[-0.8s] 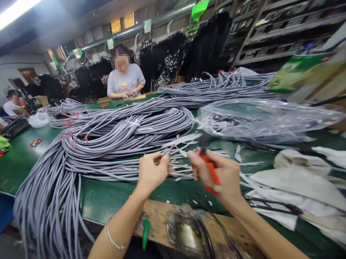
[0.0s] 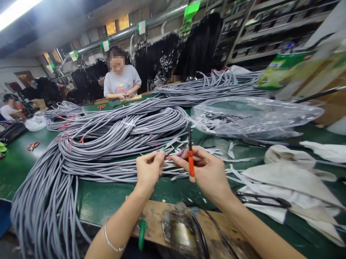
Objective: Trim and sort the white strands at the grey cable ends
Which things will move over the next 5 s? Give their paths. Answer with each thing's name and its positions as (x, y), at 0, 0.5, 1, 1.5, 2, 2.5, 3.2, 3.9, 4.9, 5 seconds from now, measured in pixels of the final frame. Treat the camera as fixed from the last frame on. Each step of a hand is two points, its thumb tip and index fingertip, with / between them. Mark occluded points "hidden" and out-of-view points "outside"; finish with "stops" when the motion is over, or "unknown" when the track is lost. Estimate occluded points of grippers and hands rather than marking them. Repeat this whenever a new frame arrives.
orange-handled scissors: (191, 158) (185, 170) (181, 174) (187, 173) (208, 165) (222, 165) stops
grey cable with coloured wire ends: (164, 155) (155, 154) (160, 159) (158, 159) (161, 186) hidden hidden hidden hidden hidden
grey cable with white strands: hidden hidden hidden hidden hidden hidden (156, 160) (174, 167) (165, 163) (165, 163)
thin black stick: hidden hidden hidden hidden hidden hidden hidden (235, 158) (192, 172) (192, 172)
left hand: (169, 149)/(170, 158) (161, 151)/(157, 153) (158, 158)/(167, 165) (166, 156)/(162, 162) (166, 188)/(165, 176) (141, 246)/(149, 251) (154, 162)/(156, 158) (177, 166)/(178, 164) (166, 163)/(171, 158) (166, 163)/(171, 158)
right hand: (168, 160)/(182, 160) (167, 159)/(179, 164) (171, 163)/(177, 168) (180, 163)/(190, 176) (202, 159)/(204, 165) (170, 175)/(169, 181) (198, 179)/(186, 167) (187, 157)/(183, 161) (177, 161)/(180, 176) (177, 162)/(181, 177)

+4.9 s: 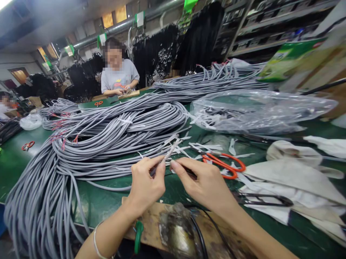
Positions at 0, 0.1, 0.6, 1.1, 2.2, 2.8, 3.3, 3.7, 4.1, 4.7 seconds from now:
grey cable with white strands: (161, 163) (161, 163) (161, 163) (161, 163) (156, 166) (157, 163) (160, 164) (153, 158) (158, 164) (162, 166)
thin black stick: (189, 172) (190, 172) (205, 170) (193, 171) hidden (190, 173) (187, 177) (192, 174) stops
left hand: (162, 162)/(168, 157) (163, 162)/(168, 157) (165, 165)/(169, 160) (163, 163)/(168, 161) (158, 163)/(163, 159) (161, 162)/(163, 158) (161, 163)/(167, 161) (156, 158)/(159, 155) (162, 162)/(165, 160) (164, 165)/(170, 164)
right hand: (174, 161)/(177, 176) (174, 161)/(178, 177) (180, 158)/(177, 168) (174, 160)/(171, 168) (179, 165)/(174, 173) (174, 159)/(171, 166) (169, 169)/(167, 177) (176, 158)/(176, 165) (173, 161)/(173, 170) (171, 162)/(172, 174)

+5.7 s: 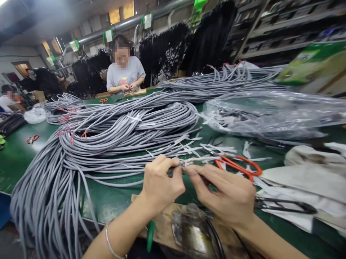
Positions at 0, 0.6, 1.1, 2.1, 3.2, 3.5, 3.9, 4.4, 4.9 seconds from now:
grey cable with white strands: (176, 166) (175, 160) (183, 162) (177, 158) (180, 162) (178, 164) (176, 159) (181, 161) (182, 163)
thin black stick: hidden (216, 173) (218, 175) (210, 169) hidden hidden hidden hidden hidden
left hand: (176, 165)/(184, 168) (179, 160)/(183, 158) (190, 165)/(194, 167) (189, 155)/(180, 160) (194, 162)/(181, 165) (190, 161)/(181, 164) (190, 156)/(179, 162) (183, 160)/(188, 162) (190, 163)/(193, 167)
right hand: (190, 165)/(188, 172) (195, 159)/(192, 166) (194, 163)/(190, 172) (189, 158)/(186, 170) (190, 163)/(186, 174) (187, 167)/(183, 173) (197, 158)/(193, 165) (196, 161)/(194, 167) (194, 163)/(191, 170)

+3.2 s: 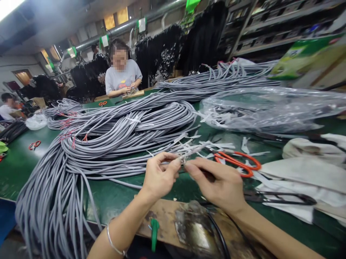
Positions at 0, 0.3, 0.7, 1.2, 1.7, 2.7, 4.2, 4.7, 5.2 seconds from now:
grey cable with white strands: (178, 160) (177, 163) (174, 158) (179, 160) (181, 161) (176, 154) (178, 163) (172, 156) (175, 163)
left hand: (191, 160)/(180, 164) (188, 159)/(179, 163) (186, 154)/(178, 161) (181, 159)/(186, 160) (187, 161)/(191, 165) (185, 152)/(178, 161) (189, 159)/(178, 165) (182, 156)/(175, 160) (182, 161)/(181, 163)
right hand: (187, 161)/(185, 172) (185, 165)/(182, 172) (194, 156)/(191, 163) (193, 158)/(192, 165) (192, 161)/(190, 168) (185, 158)/(184, 164) (188, 166)/(184, 175) (200, 153)/(196, 159) (195, 157)/(193, 161)

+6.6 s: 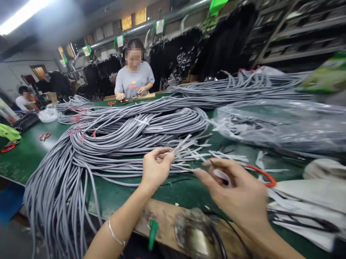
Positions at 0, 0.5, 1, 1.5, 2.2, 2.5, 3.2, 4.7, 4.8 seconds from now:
grey cable with white strands: (171, 153) (188, 165) (174, 157) (183, 160) (189, 163) (187, 167) (178, 156) (187, 162) (186, 162)
thin black stick: (212, 165) (214, 158) hidden hidden hidden hidden hidden (219, 173) (240, 163)
left hand: (172, 151)/(173, 150) (204, 166)/(189, 170) (179, 157)/(181, 156) (184, 160)/(190, 163) (190, 165)/(195, 164) (183, 166)/(191, 167) (179, 158)/(179, 156) (199, 166)/(167, 161) (198, 165)/(167, 160)
right hand: (190, 168)/(196, 169) (197, 153)/(199, 169) (197, 166)/(187, 168) (206, 165)/(201, 167) (200, 162)/(196, 173) (201, 171)/(195, 176) (208, 177)/(203, 186) (209, 151)/(193, 148) (201, 159)/(194, 147)

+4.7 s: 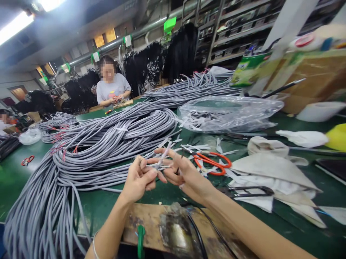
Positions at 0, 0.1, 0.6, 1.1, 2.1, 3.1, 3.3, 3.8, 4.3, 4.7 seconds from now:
grey cable with white strands: (154, 166) (153, 166) (147, 165) (154, 166) (155, 167) (153, 165) (157, 166) (159, 171) (162, 169) (164, 167)
thin black stick: (178, 171) (189, 160) (199, 169) (194, 160) (191, 165) hidden hidden hidden hidden hidden
torn white wrapping strip: hidden hidden (191, 167) (187, 162) (186, 165) (181, 188) (177, 195) stops
left hand: (159, 169)/(141, 168) (159, 168)/(140, 167) (154, 159)/(138, 161) (160, 164)/(148, 160) (161, 163)/(155, 163) (158, 167)/(161, 160) (159, 168)/(163, 161) (160, 169)/(167, 170) (163, 170)/(168, 166) (166, 168)/(170, 173)
right hand: (165, 154)/(160, 152) (160, 162)/(159, 151) (161, 163)/(175, 156) (157, 162)/(167, 148) (155, 167)/(166, 156) (174, 160)/(175, 165) (172, 160)/(172, 164) (165, 161)/(170, 170) stops

